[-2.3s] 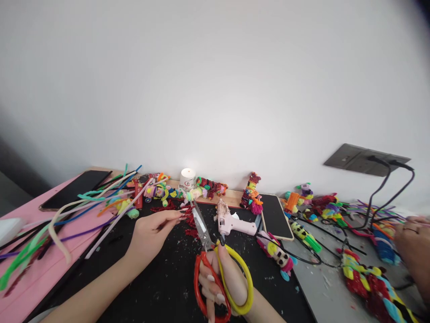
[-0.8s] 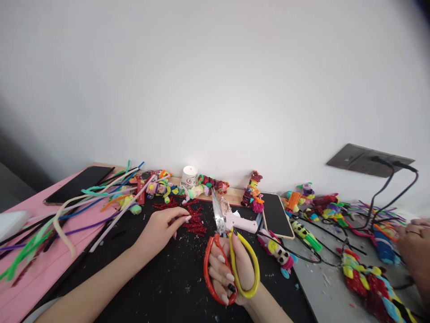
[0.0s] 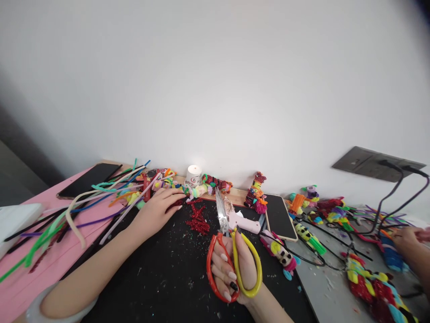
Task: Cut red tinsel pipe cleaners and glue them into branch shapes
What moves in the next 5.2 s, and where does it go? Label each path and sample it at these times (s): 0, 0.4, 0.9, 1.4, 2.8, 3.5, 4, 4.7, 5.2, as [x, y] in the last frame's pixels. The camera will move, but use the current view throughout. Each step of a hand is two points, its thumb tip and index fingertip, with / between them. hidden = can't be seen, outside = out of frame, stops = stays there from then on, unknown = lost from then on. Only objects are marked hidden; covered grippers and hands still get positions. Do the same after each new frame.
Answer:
red and yellow scissors: [227, 240] [226, 239] [226, 240] [185, 261] [159, 259] stops
red tinsel pipe cleaner piece: hidden hidden hidden hidden hidden [197, 206] [192, 210] [193, 212] [196, 215]
left hand: [180, 204]/[186, 197] [190, 201]/[195, 201] [190, 200]/[196, 198] [170, 187]/[170, 186] [177, 200]/[181, 196] [185, 208]/[191, 203] [187, 206]/[192, 201] [189, 211]/[188, 220] [191, 215]/[192, 224]
right hand: [237, 225]/[224, 259] [236, 226]/[222, 259] [238, 226]/[221, 258] [180, 276]/[187, 279] [162, 265]/[164, 257] [206, 211]/[199, 207] [194, 220]/[190, 214] [203, 217]/[192, 221] [206, 217]/[193, 220]

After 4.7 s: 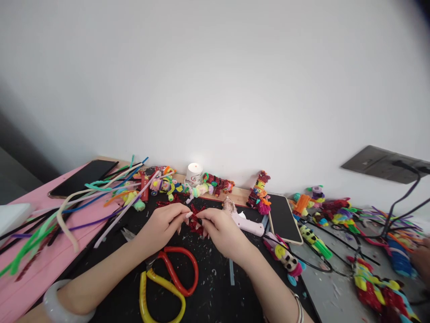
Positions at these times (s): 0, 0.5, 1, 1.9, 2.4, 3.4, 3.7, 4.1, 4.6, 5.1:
red and yellow scissors: [156, 264] [156, 264] [156, 264] [156, 264] [156, 264] [179, 273] [222, 236] [238, 199] [227, 209] [226, 211]
red tinsel pipe cleaner piece: [193, 214] [197, 217] [199, 220] [203, 214] [204, 217] [177, 185] [174, 181] [192, 198] [191, 199] [191, 202]
left hand: [189, 213]/[188, 222] [192, 217]/[192, 227] [196, 226]/[193, 238] [193, 218]/[195, 225] [193, 222]/[194, 227] [173, 195]/[174, 199] [171, 191]/[172, 197] [188, 206]/[187, 214] [189, 207]/[188, 216] [190, 209]/[188, 218]
right hand: [204, 220]/[192, 224] [207, 220]/[194, 222] [210, 219]/[198, 220] [214, 207]/[214, 214] [215, 209]/[216, 218] [197, 289]/[197, 284] [228, 245]/[240, 247] [225, 205]/[234, 207] [227, 218]/[234, 214] [225, 218]/[233, 216]

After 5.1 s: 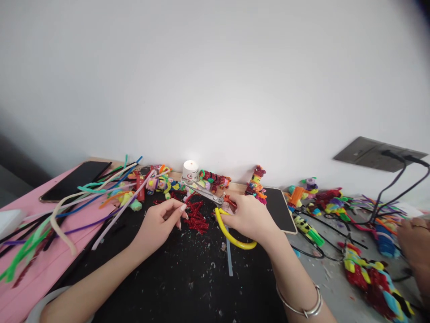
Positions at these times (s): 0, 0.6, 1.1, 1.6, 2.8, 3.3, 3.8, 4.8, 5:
red and yellow scissors: [223, 206] [222, 207] [222, 208] [223, 204] [149, 258] stops
pale pink hot glue gun: [233, 216] [233, 216] [233, 216] [233, 216] [233, 216] [233, 214] [258, 208] [246, 213] [248, 213]
red tinsel pipe cleaner piece: [188, 199] [189, 199] [189, 199] [189, 199] [177, 194] [193, 202] [212, 203] [222, 216] [222, 216]
left hand: [187, 206]/[186, 215] [186, 208]/[186, 216] [186, 208]/[186, 216] [186, 206]/[185, 215] [167, 200]/[170, 202] [184, 206]/[183, 217] [204, 204]/[201, 219] [212, 217]/[210, 229] [212, 219]/[212, 230]
right hand: [223, 214]/[230, 211] [223, 215]/[232, 214] [222, 213]/[235, 216] [224, 209]/[235, 215] [161, 268]/[159, 256] [246, 223]/[238, 203] [247, 210]/[248, 205] [232, 219]/[233, 214] [233, 218]/[234, 214]

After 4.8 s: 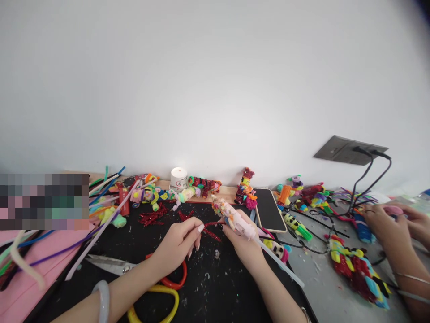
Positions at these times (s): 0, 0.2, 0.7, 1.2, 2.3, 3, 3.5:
pale pink hot glue gun: [235, 220] [237, 220] [238, 220] [237, 220] [222, 225] stops
red tinsel pipe cleaner piece: [212, 223] [213, 223] [214, 225] [195, 208] stops
left hand: [202, 226]/[201, 239] [202, 228]/[203, 239] [205, 232]/[205, 240] [185, 217]/[186, 223] stops
right hand: [223, 226]/[224, 220] [224, 224]/[225, 220] [224, 225]/[225, 219] [227, 224]/[224, 218] [216, 235]/[215, 241] [217, 234]/[217, 237] [219, 232]/[222, 236]

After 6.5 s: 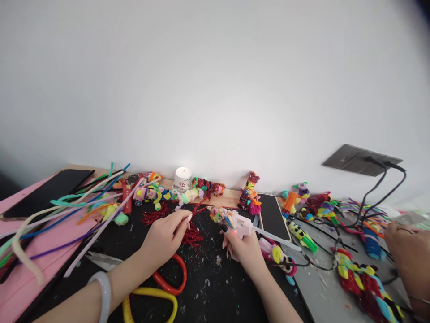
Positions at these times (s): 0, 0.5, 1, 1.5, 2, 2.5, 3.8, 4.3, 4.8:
pale pink hot glue gun: hidden [237, 221] [230, 226] [231, 224] [229, 227] [231, 224] [228, 227] [224, 230] [231, 225]

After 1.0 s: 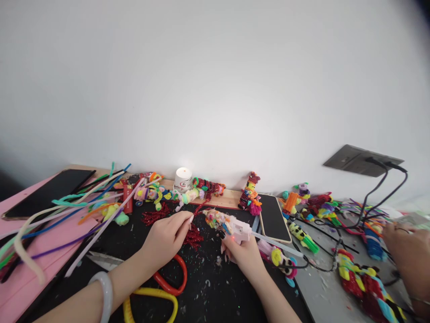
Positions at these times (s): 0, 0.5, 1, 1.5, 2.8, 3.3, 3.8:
right hand: [222, 232]/[225, 250] [223, 232]/[227, 245] [222, 237]/[225, 249] [225, 231]/[227, 246] [223, 238]/[223, 247] [222, 238]/[226, 246] [226, 231]/[227, 241]

